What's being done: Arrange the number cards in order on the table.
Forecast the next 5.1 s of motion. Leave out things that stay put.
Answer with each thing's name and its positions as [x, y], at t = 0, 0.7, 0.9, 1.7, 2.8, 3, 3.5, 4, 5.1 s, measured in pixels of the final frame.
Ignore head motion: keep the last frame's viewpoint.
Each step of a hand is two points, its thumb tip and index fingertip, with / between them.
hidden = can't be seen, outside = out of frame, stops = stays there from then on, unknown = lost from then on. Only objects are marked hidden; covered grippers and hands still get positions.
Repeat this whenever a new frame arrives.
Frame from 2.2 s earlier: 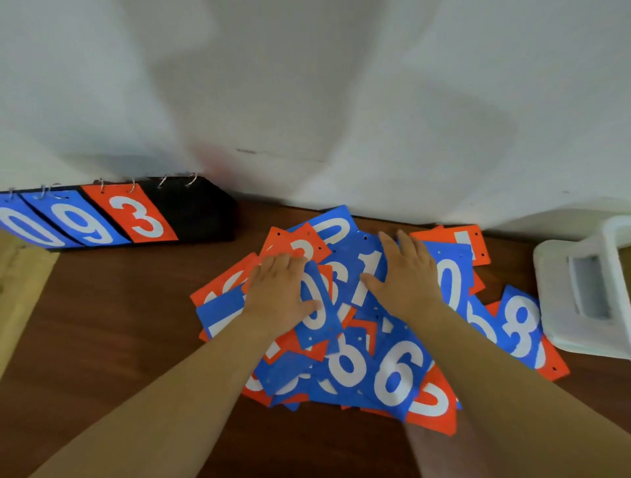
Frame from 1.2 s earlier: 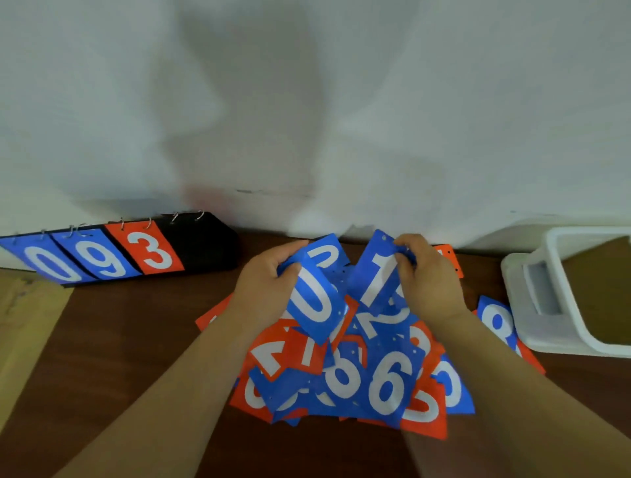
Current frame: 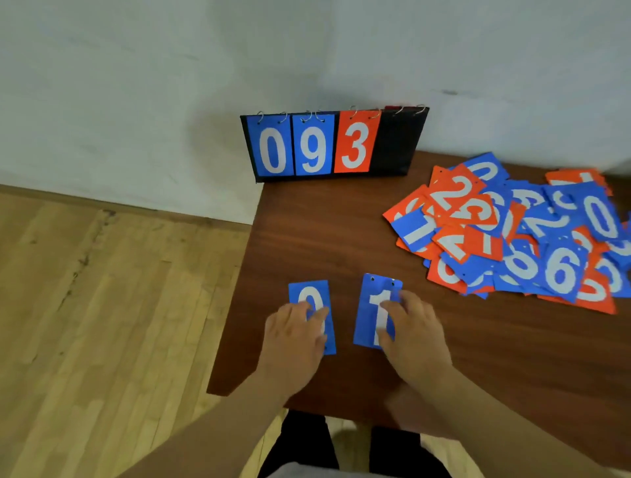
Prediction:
blue 0 card: [312, 313] [266, 281] [267, 285] [271, 271] stops
blue 1 card: [378, 310] [333, 288] [317, 290] [309, 286] stops
blue 0 card: [597, 214] [597, 214] [597, 214] [597, 214] [599, 214] [603, 217] [619, 216] outside [333, 241]
red 9 card: [514, 221] [514, 221] [514, 221] [514, 221] [514, 221] [506, 224] [527, 226] [622, 219] [394, 290]
left hand: [324, 338]/[322, 309] [278, 322]/[273, 288] [276, 327]/[272, 293] [419, 292]/[407, 252] [525, 216]/[522, 196] [516, 215]/[519, 201] [545, 205]/[544, 203] [606, 175]/[613, 166] [314, 243]/[314, 220]
right hand: [381, 334]/[385, 305] [318, 322]/[321, 293] [303, 325]/[305, 296] [502, 295]/[516, 268] [594, 223]/[612, 208] [607, 222]/[618, 208] [625, 221]/[630, 207] outside [403, 275]/[403, 231]

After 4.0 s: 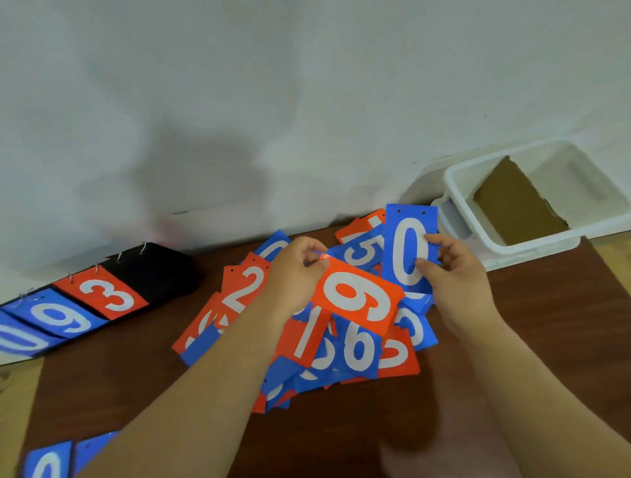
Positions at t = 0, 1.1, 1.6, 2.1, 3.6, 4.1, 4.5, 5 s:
blue 0 card: [409, 249] outside outside outside hidden outside stops
red 9 card: [357, 296] outside outside outside [615, 464] [603, 450] stops
left hand: [327, 257]/[326, 249] outside outside outside/[42, 460] [599, 464]/[582, 430] [418, 406]/[396, 374] [262, 382]/[240, 359] [235, 321]/[216, 305]
right hand: [420, 257]/[425, 239] outside/[62, 451] outside/[108, 453] outside/[124, 456] [622, 461]/[617, 435] [489, 409]/[484, 374] [337, 364]/[339, 331] [284, 295]/[297, 270]

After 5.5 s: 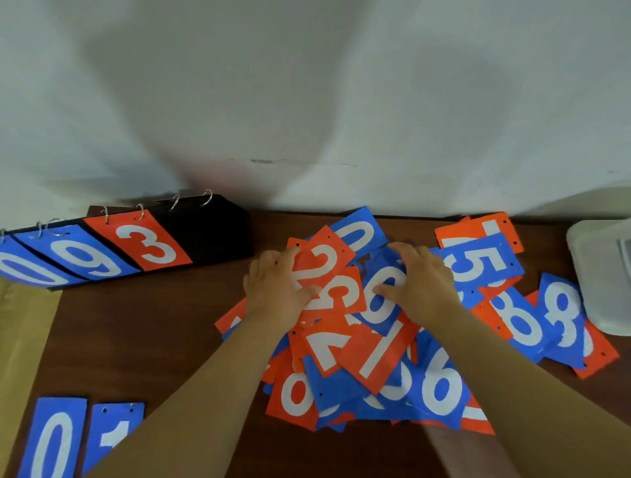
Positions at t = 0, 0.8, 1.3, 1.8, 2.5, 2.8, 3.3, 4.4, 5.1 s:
red 2 card: [317, 263] [313, 294] [388, 477] outside outside outside outside stops
blue 6 card: [383, 291] [404, 315] outside outside outside outside outside outside outside
left hand: [318, 283]/[294, 247] [302, 301]/[313, 277] outside outside outside outside outside outside outside/[418, 449]
right hand: [375, 285]/[394, 245] [436, 286]/[439, 285] [443, 477]/[441, 461] outside outside outside outside outside outside/[461, 453]

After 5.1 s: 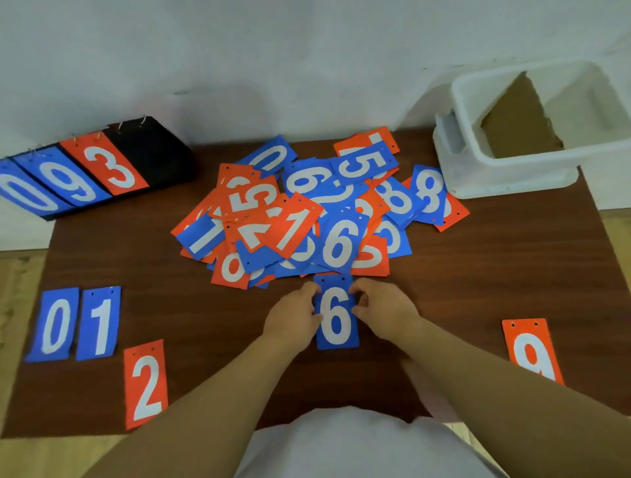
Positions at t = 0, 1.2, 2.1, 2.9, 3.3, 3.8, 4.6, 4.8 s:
red 2 card: [146, 383] [146, 383] [146, 383] [146, 383] [145, 384] [152, 378] [147, 363] [147, 363]
blue 6 card: [340, 241] [355, 217] [332, 317] stops
red 1 card: [292, 226] [289, 209] [251, 304] [115, 364] [108, 397] [114, 388] [109, 361] [109, 361]
left hand: [322, 312]/[318, 289] [287, 209]/[283, 191] [236, 315]/[232, 296] [86, 380]/[82, 356] [77, 414]/[81, 384] [96, 400]/[91, 363] [192, 313]/[182, 278] [250, 289]/[237, 256]
right hand: [353, 307]/[351, 290] [370, 198]/[372, 188] [333, 295]/[331, 280] [120, 358]/[113, 352] [131, 386]/[138, 372] [136, 379]/[148, 359] [263, 309]/[285, 281] [336, 283]/[355, 260]

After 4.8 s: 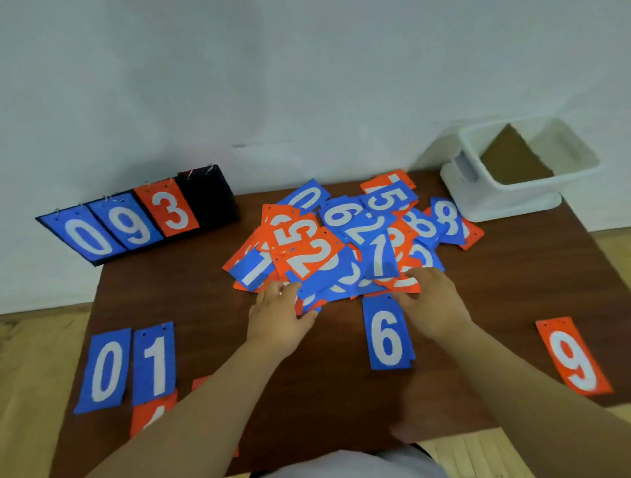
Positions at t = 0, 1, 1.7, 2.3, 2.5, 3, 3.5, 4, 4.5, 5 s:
blue 8 card: [421, 225] [428, 231] [443, 206] [395, 221] [386, 227] [388, 254] [387, 285] [401, 318] [462, 307] [483, 299]
blue 9 card: hidden hidden [449, 236] [428, 227] [440, 225] [457, 241] [455, 284] [481, 349] [544, 311] [525, 290]
left hand: [317, 308]/[298, 281] [430, 237]/[439, 212] [444, 190]/[446, 182] [379, 211]/[383, 197] [370, 227]/[376, 210] [368, 250]/[376, 239] [367, 274]/[375, 266] [379, 321]/[385, 304] [439, 310]/[447, 288] [474, 291]/[470, 281]
right hand: [395, 295]/[406, 275] [459, 241]/[464, 229] [460, 246]/[463, 240] [440, 241]/[448, 223] [454, 238]/[455, 231] [478, 250]/[471, 249] [468, 292]/[465, 285] [500, 354]/[496, 345] [561, 318]/[562, 302] [542, 298]/[538, 281]

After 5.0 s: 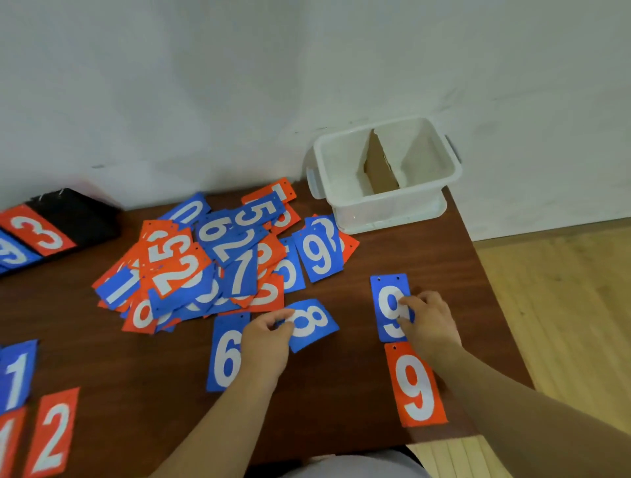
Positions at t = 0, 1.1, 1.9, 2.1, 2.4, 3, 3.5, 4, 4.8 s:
blue 8 card: [307, 323] [352, 306] stops
blue 1 card: [119, 287] [119, 287] [119, 287] [119, 287] [119, 287] [128, 280] [96, 267] [53, 272] [125, 374]
red 5 card: [169, 248] [169, 248] [169, 248] [169, 248] [169, 248] [161, 250] [167, 243] [158, 248] [246, 341]
left hand: [293, 316]/[294, 304] [355, 341]/[364, 319] [260, 309]/[246, 288] [183, 310]/[168, 292] [114, 298]/[96, 284] [129, 291]/[115, 266] [80, 269]/[74, 259] [43, 285]/[28, 270] [116, 384]/[104, 376]
right hand: [400, 318]/[404, 298] [398, 319]/[399, 292] [322, 299]/[331, 270] [270, 290]/[280, 262] [215, 276]/[226, 249] [163, 255]/[168, 230] [168, 244]/[170, 225] [171, 244]/[160, 239] [261, 344]/[253, 337]

